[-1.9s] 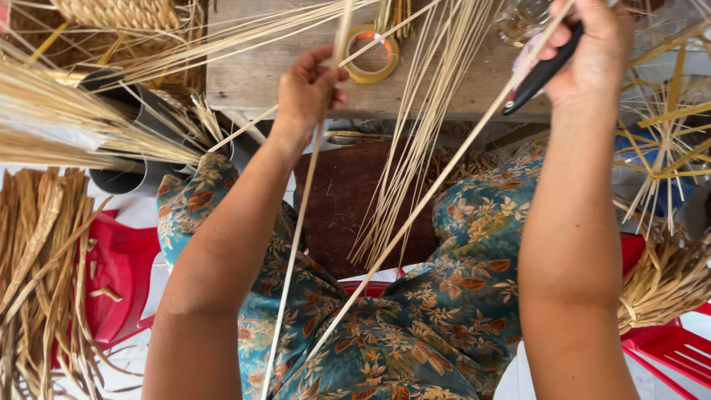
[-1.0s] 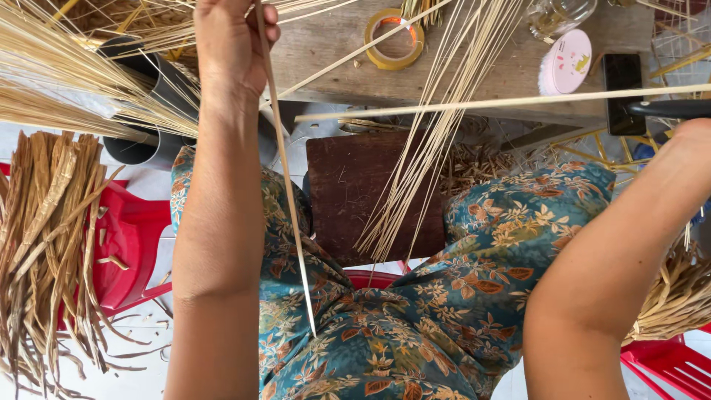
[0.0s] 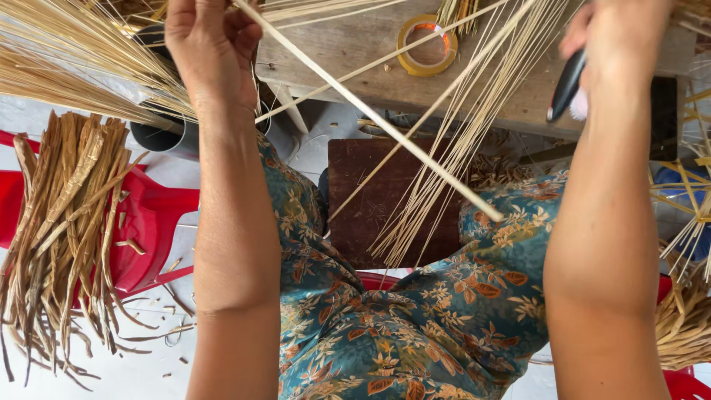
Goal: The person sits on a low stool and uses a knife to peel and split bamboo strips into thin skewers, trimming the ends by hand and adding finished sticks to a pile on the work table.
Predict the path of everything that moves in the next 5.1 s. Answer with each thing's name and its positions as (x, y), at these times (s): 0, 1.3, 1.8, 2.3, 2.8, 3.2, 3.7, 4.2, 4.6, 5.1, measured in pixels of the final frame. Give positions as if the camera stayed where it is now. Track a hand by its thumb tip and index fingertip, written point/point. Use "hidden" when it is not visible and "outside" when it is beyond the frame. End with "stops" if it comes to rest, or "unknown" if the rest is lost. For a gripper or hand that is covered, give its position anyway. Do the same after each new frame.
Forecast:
black-handled knife: (569, 80) (398, 253) (361, 383) outside outside outside outside outside outside outside
flat pale bamboo strip: (350, 98) (271, 309) (220, 377) (183, 381) (183, 373) (182, 374) (182, 372) (170, 378) (176, 390) (178, 393)
long pale bamboo strip: (444, 98) (465, 89) stops
left hand: outside (367, 270)/(366, 233) (290, 364)/(302, 345) outside outside outside outside outside outside outside
right hand: outside (388, 279)/(386, 247) outside/(342, 316) outside/(293, 376) outside/(310, 373) outside/(316, 370) outside/(316, 376) outside/(322, 396) outside outside

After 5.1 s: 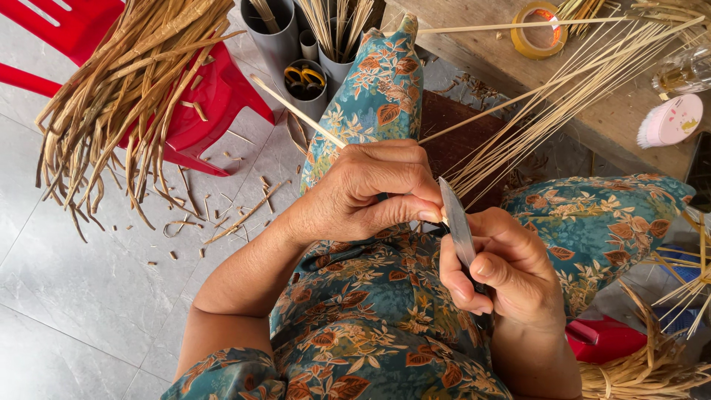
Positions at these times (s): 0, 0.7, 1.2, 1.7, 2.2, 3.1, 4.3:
black-handled knife: (464, 250) (459, 243) (459, 233) (484, 236) (465, 219) (631, 275) (539, 173)
flat pale bamboo strip: (347, 148) (340, 154) (343, 156) (360, 172) (354, 181) (532, 181) (591, 145)
left hand: (435, 221)/(438, 209) (434, 217)/(435, 206) (438, 212)/(439, 203) (434, 212)/(435, 202) (442, 210)/(448, 199) (420, 195)/(415, 181) (396, 248)/(397, 235)
right hand: (488, 259)/(453, 225) (484, 250)/(457, 220) (480, 235)/(462, 211) (510, 244)/(475, 207) (488, 219)/(467, 201) (591, 296)/(621, 260) (527, 179)/(549, 156)

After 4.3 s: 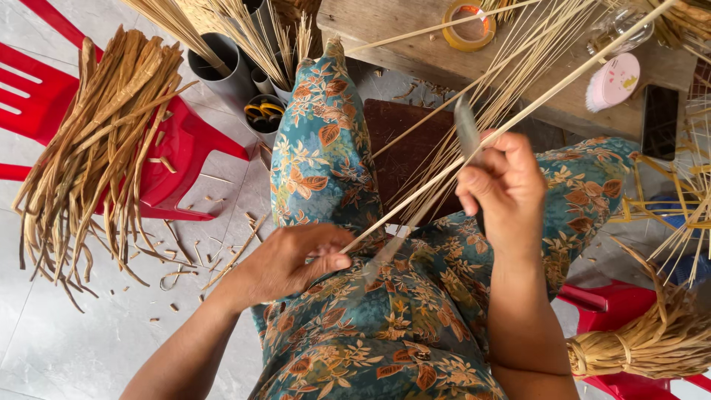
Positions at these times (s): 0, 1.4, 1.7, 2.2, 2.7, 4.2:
black-handled knife: (472, 161) (465, 172) (431, 181) (404, 188) (426, 166) (402, 186)
flat pale bamboo strip: (505, 127) (495, 128) (455, 157) (425, 153) (440, 149) (421, 161)
left hand: (351, 260)/(354, 246) (370, 255)/(370, 239) (403, 217)/(407, 201) (385, 220)/(380, 218) (366, 240)/(364, 238) (368, 237)/(363, 235)
right hand: (462, 169)/(478, 144) (461, 170)/(467, 151) (429, 192)/(437, 172) (408, 192)/(408, 177) (424, 175)/(425, 161) (405, 194)/(403, 183)

